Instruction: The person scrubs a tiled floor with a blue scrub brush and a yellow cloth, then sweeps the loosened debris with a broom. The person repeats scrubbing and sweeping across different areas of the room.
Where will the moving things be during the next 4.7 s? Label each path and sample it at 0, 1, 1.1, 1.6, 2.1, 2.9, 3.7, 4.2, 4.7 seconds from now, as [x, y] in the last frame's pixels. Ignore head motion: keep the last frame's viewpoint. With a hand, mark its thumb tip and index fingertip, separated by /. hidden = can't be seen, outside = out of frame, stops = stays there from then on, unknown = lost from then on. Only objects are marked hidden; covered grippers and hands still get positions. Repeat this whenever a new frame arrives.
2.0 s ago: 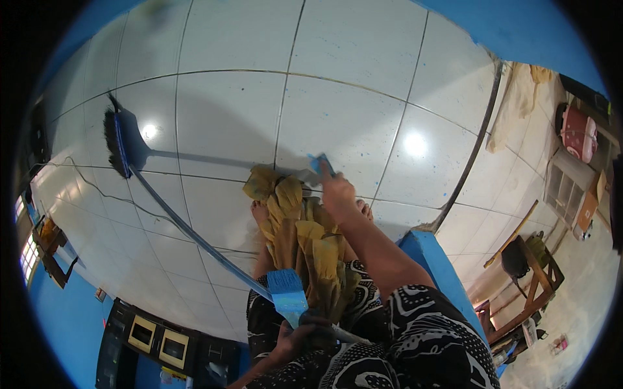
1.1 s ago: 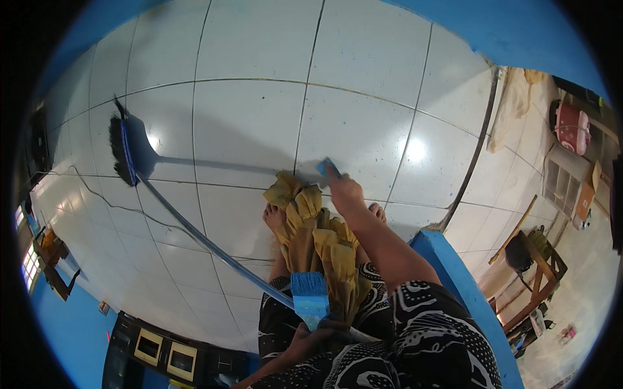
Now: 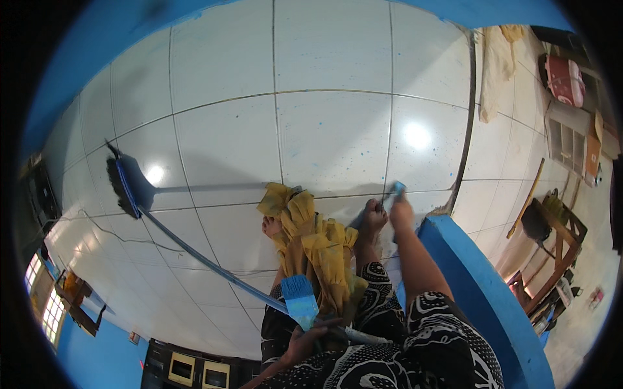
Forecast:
blue scraper with teal handle: [397, 191] [433, 136] [425, 153] [445, 162] [446, 188] [445, 197] [442, 182] [449, 158] [432, 146]
wide blue paintbrush: [300, 301] [355, 291] [355, 291] [352, 292] [350, 294] [351, 294] [351, 291] [354, 290] [357, 288]
yellow cloth: [311, 248] [357, 243] [357, 242] [353, 243] [353, 243] [354, 246] [354, 243] [355, 240] [358, 239]
long-handled blue broom: [198, 256] [256, 248] [253, 250] [252, 253] [252, 256] [257, 257] [257, 255] stops
left hand: [324, 331]/[338, 324] [377, 317]/[373, 304] [376, 316]/[373, 304] [375, 318]/[368, 303] [374, 320]/[372, 308] [374, 319]/[379, 312] [378, 314]/[370, 301] [379, 317]/[381, 308] [379, 311]/[385, 306]
right hand: [391, 198]/[399, 188] [432, 149]/[439, 140] [426, 162]/[433, 152] [445, 170]/[451, 162] [446, 191]/[450, 183] [446, 198]/[449, 193] [442, 183]/[447, 175] [445, 166]/[450, 160] [427, 156]/[436, 146]

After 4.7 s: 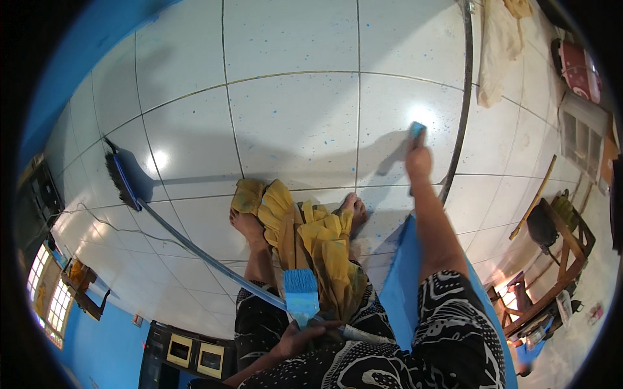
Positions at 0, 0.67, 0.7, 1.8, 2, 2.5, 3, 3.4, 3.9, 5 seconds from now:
blue scraper with teal handle: [416, 133] [324, 196] [323, 194] [303, 154] [286, 196] [273, 177] [325, 257] [329, 254] [339, 253] [315, 262]
wide blue paintbrush: [302, 297] [287, 310] [285, 311] [245, 303] [248, 304] [248, 308] [237, 306] [233, 305] [239, 310] [249, 315]
yellow cloth: [307, 243] [286, 250] [284, 250] [260, 255] [257, 252] [250, 242] [267, 255] [270, 257] [274, 263] [279, 277]
long-handled blue broom: [200, 253] [178, 260] [178, 260] [155, 254] [157, 255] [167, 263] [175, 274] [187, 278] [200, 289] [210, 302]
left hand: [321, 325]/[335, 318] [304, 341]/[317, 333] [302, 342]/[315, 334] [257, 335]/[272, 328] [263, 336]/[271, 328] [263, 339]/[270, 331] [253, 333]/[257, 326] [252, 333]/[253, 324] [256, 340]/[256, 328] [258, 344]/[260, 331]
right hand: [409, 145]/[421, 134] [329, 202]/[333, 181] [326, 197]/[331, 177] [303, 177]/[311, 157] [288, 207]/[290, 186] [268, 185]/[283, 177] [327, 255]/[330, 254] [326, 251]/[336, 254] [332, 255]/[344, 254] [314, 263]/[327, 262]

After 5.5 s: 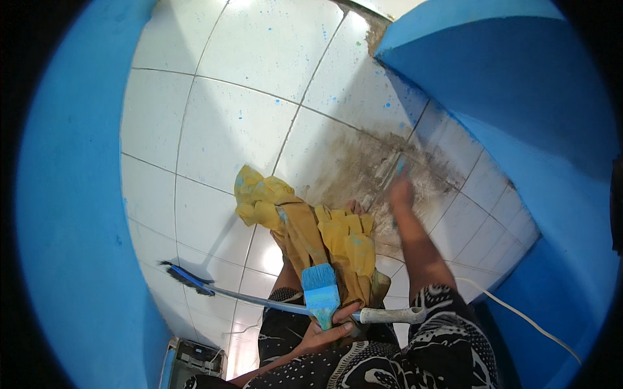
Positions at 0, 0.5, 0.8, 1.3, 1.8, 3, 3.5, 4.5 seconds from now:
blue scraper with teal handle: [399, 171] [408, 166] [379, 160] [393, 121] [386, 111] [388, 95] [408, 91] [389, 119]
wide blue paintbrush: [321, 295] [326, 289] [326, 289] [317, 284] [328, 286] [311, 285] [305, 284] [300, 284]
yellow cloth: [316, 233] [322, 230] [322, 230] [319, 232] [319, 227] [306, 223] [306, 221] [310, 224]
long-handled blue broom: [255, 301] [261, 297] [259, 299] [256, 295] [256, 290] [244, 285] stops
left hand: [350, 327]/[354, 307] [353, 321]/[357, 301] [351, 321]/[356, 301] [348, 312]/[353, 298] [358, 317]/[358, 298] [348, 314]/[351, 298] [345, 313]/[347, 299] [340, 308]/[341, 299]
right hand: [394, 179]/[406, 168] [399, 173]/[410, 165] [377, 168]/[388, 153] [399, 130]/[402, 113] [393, 120]/[393, 102] [391, 99]/[392, 85] [400, 94]/[402, 81] [387, 118]/[406, 119]

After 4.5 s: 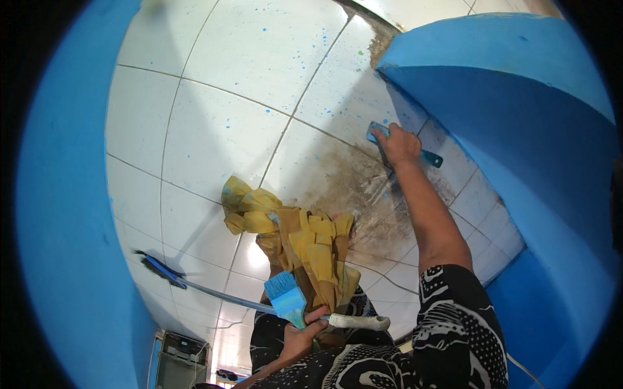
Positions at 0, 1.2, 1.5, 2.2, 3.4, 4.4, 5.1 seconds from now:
blue scraper with teal handle: [382, 134] [395, 133] [431, 139] [403, 127] [403, 133] [382, 113] [323, 106]
right hand: [380, 134]/[398, 135] [388, 133]/[406, 135] [418, 129]/[433, 137] [406, 117]/[429, 118] [394, 125]/[410, 129] [365, 110]/[383, 115] [305, 107]/[326, 102]

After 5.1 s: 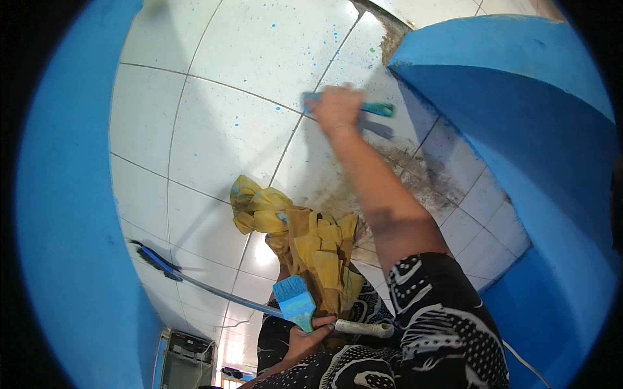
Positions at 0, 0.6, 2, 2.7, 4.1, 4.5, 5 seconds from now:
blue scraper with teal handle: [331, 102] [314, 107] [369, 182] [378, 205] [379, 213] [398, 183] [383, 206]
wide blue paintbrush: [294, 302] [290, 303] [285, 308] [281, 307] [297, 315] stops
yellow cloth: [304, 239] [302, 240] [295, 245] [298, 251] [311, 261] stops
long-handled blue broom: [231, 298] [228, 298] [222, 303] [221, 305] [247, 315] [246, 312] [243, 311]
left hand: [331, 327]/[333, 319] [325, 326]/[325, 315] [318, 330]/[321, 322] [314, 331]/[315, 323] [327, 337]/[326, 328] stops
right hand: [312, 103]/[334, 98] [293, 111]/[311, 107] [358, 176]/[372, 179] [376, 211]/[387, 203] [380, 213]/[392, 200] [386, 195]/[399, 182] [381, 209]/[391, 195]

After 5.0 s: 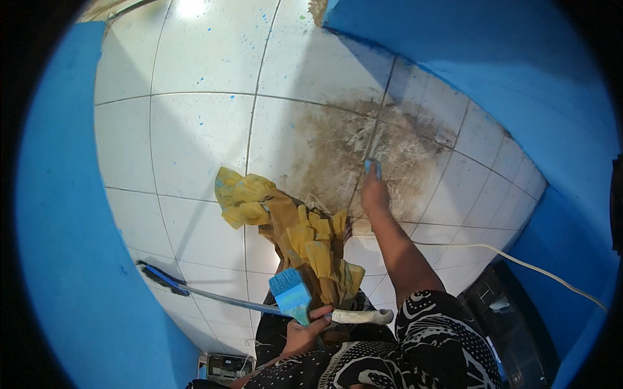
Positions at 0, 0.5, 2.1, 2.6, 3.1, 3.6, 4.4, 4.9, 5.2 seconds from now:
blue scraper with teal handle: [373, 169] [383, 148] [357, 135] [322, 167] [315, 173] [307, 194] [282, 176] [255, 159] [315, 149]
yellow cloth: [297, 231] [296, 232] [294, 235] [293, 232] [287, 230] [281, 234] [275, 233] [276, 234] [279, 238]
long-handled blue broom: [233, 301] [234, 303] [231, 306] [230, 304] [228, 305] [226, 306] [221, 304] stops
right hand: [371, 172]/[379, 155] [377, 164]/[385, 149] [355, 144]/[360, 126] [326, 178]/[323, 157] [317, 184]/[313, 164] [316, 210]/[304, 191] [291, 191]/[279, 173] [253, 175]/[267, 159] [330, 175]/[326, 150]

